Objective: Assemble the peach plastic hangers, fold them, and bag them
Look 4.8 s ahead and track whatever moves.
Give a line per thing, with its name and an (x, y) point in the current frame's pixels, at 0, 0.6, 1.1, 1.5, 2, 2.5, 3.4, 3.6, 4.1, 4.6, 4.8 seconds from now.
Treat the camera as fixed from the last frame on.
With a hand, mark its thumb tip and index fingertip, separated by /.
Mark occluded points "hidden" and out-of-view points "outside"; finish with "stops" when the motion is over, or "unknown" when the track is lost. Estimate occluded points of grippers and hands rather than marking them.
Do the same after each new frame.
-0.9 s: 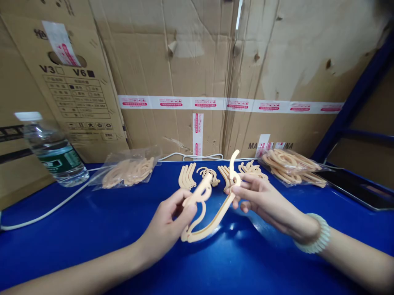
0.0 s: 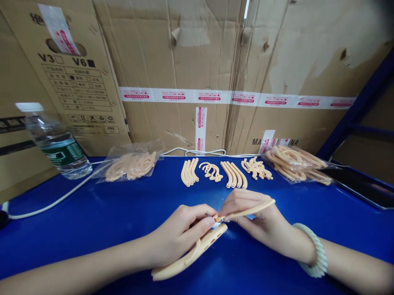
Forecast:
peach hanger arm: (194, 238) (191, 237) (187, 230) (193, 220) (205, 203) (197, 197) (195, 199) (195, 199) (195, 199) (199, 205) (199, 205)
peach hanger arm: (192, 256) (191, 248) (193, 235) (208, 226) (228, 202) (244, 201) (242, 173) (244, 175) (243, 174) (242, 168) (242, 168)
peach hanger hook: hidden hidden hidden (204, 226) (215, 211) (213, 198) (207, 197) (207, 198) (207, 198) (212, 204) (226, 214)
peach hanger end extension: (249, 211) (295, 204) (266, 166) hidden hidden hidden hidden hidden hidden hidden hidden
peach hanger end extension: (197, 216) (186, 242) (185, 224) (186, 212) (213, 191) (200, 183) (199, 180) (198, 181) (199, 181) (205, 186) (204, 185)
left hand: (216, 218)/(216, 235) (215, 207)/(212, 226) (211, 193)/(212, 206) (203, 187)/(206, 188) (215, 211)/(217, 208) (208, 191)/(206, 205) (202, 187)/(201, 202) (203, 187)/(201, 202) (204, 188)/(202, 202) (209, 193)/(209, 201) (208, 193)/(209, 195)
right hand: (229, 214)/(219, 220) (263, 185)/(248, 187) (267, 170)/(262, 172) (224, 234)/(207, 227) (223, 221)/(219, 223) (227, 216)/(227, 223) (252, 180)/(245, 183) (250, 183)/(243, 186) (231, 224)/(222, 189) (232, 216)/(208, 205) (234, 218)/(217, 215)

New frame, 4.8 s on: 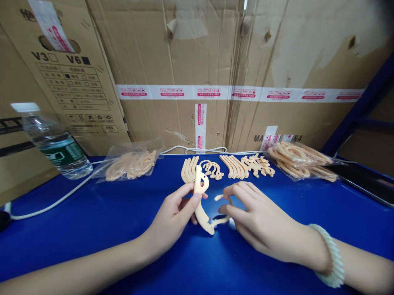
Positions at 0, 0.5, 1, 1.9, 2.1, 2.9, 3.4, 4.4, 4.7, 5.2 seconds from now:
peach hanger arm: (198, 205) (199, 199) (205, 213) (188, 218) (184, 214) (191, 213) (202, 208) (187, 196) (179, 172) (179, 170)
peach hanger hook: (227, 213) (218, 227) (198, 236) (193, 228) (201, 222) (210, 207) (228, 202) (239, 215) (238, 215) (238, 189)
peach hanger end extension: (204, 184) (229, 211) (248, 232) (247, 193) (267, 157) hidden hidden hidden hidden hidden
left hand: (207, 192)/(209, 194) (204, 197)/(212, 200) (206, 215)/(211, 208) (205, 197)/(206, 212) (204, 190)/(202, 195) (202, 187)/(197, 190) (197, 187)/(190, 170) (209, 226)/(215, 236) (187, 189)/(194, 191) (182, 185)/(184, 186)
right hand: (235, 217)/(217, 214) (237, 189)/(224, 195) (223, 209)/(226, 222) (238, 186)/(245, 200) (261, 156)/(259, 162) (227, 232)/(210, 219) (226, 233)/(220, 227) (228, 214)/(238, 231) (226, 213)/(230, 223) (234, 192)/(229, 193)

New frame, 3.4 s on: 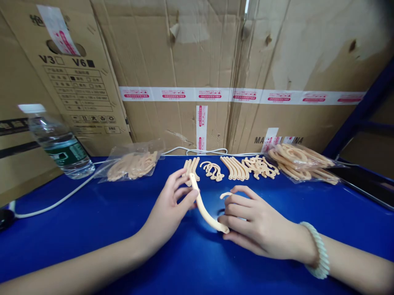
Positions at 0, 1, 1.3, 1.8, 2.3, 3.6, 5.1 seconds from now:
peach hanger arm: (203, 209) (187, 197) (180, 172) (180, 171) stops
peach hanger hook: (228, 203) (239, 217) (238, 216) (238, 191) (215, 171) stops
left hand: (197, 188)/(190, 171) (209, 227)/(215, 238) (187, 190)/(195, 192) (183, 186)/(184, 187) (181, 186)/(185, 181) (182, 186)/(187, 184) (201, 213)/(205, 181)
right hand: (225, 235)/(220, 228) (228, 216)/(237, 233) (226, 214)/(230, 224) (234, 193)/(229, 194) (217, 173)/(216, 173) (251, 170)/(246, 161) (230, 199)/(225, 172)

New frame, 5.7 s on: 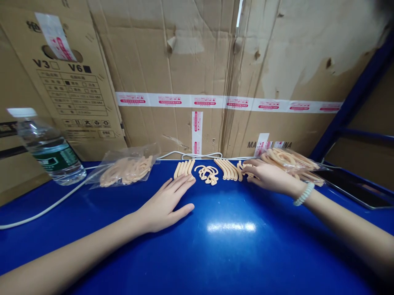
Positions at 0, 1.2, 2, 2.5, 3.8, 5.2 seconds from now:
peach hanger arm: (177, 170) (177, 170) (177, 170) (177, 170) (177, 170) (167, 175)
peach hanger hook: (211, 172) (211, 172) (211, 172) (211, 172) (211, 174) (225, 168)
left hand: (192, 205)/(197, 181) (175, 190)/(179, 177) (176, 191)/(181, 180) (176, 192)/(181, 181) (176, 188)/(180, 181) (173, 184)/(176, 188)
right hand: (249, 178)/(242, 175) (231, 203)/(236, 203) (230, 202)/(239, 204) (229, 201)/(239, 205) (212, 182)/(211, 177) (220, 156)/(221, 160)

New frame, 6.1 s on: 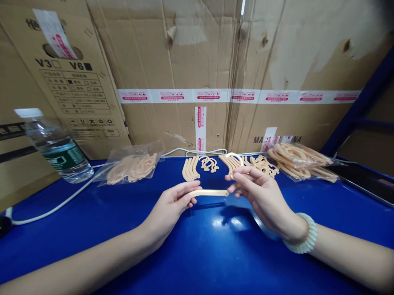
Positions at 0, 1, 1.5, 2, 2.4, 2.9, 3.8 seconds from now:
peach hanger arm: (205, 193) (185, 196) (189, 203) (190, 204) (196, 195) (191, 193) (190, 191)
peach hanger arm: (244, 165) (244, 165) (244, 165) (244, 165) (244, 165) (236, 170) (221, 183)
peach hanger hook: (235, 163) (224, 177) (224, 178) (228, 182) (214, 186) (208, 183) (208, 183)
left hand: (198, 195)/(200, 182) (204, 201)/(199, 202) (205, 207)/(202, 211) (211, 209)/(206, 207) (211, 208)/(203, 193) (211, 211)/(200, 193) (210, 214)/(201, 194)
right hand: (234, 174)/(236, 175) (215, 199)/(215, 199) (215, 200)/(217, 202) (212, 202)/(219, 204) (211, 207)/(214, 207) (229, 176)/(224, 172) (229, 179)/(227, 176)

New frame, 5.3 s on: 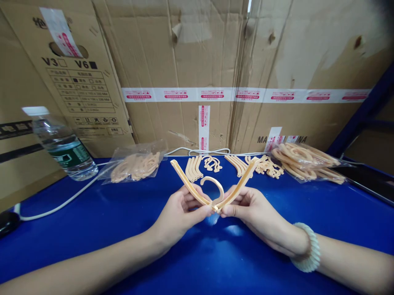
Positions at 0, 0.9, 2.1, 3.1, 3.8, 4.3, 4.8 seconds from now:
peach hanger arm: (191, 188) (200, 207) (204, 189) (201, 190) stops
peach hanger arm: (239, 187) (243, 200) (242, 190) stops
peach hanger hook: (217, 185) (219, 185) (221, 173) stops
left hand: (216, 208)/(202, 197) (184, 180)/(177, 170) (205, 208)/(204, 187) (184, 193)/(184, 193) (184, 196)/(183, 196) (178, 178)/(187, 177) (178, 181)/(191, 177)
right hand: (219, 213)/(219, 202) (250, 197)/(246, 188) (253, 192)/(253, 190) (261, 189)/(261, 191) (264, 191)/(262, 192) stops

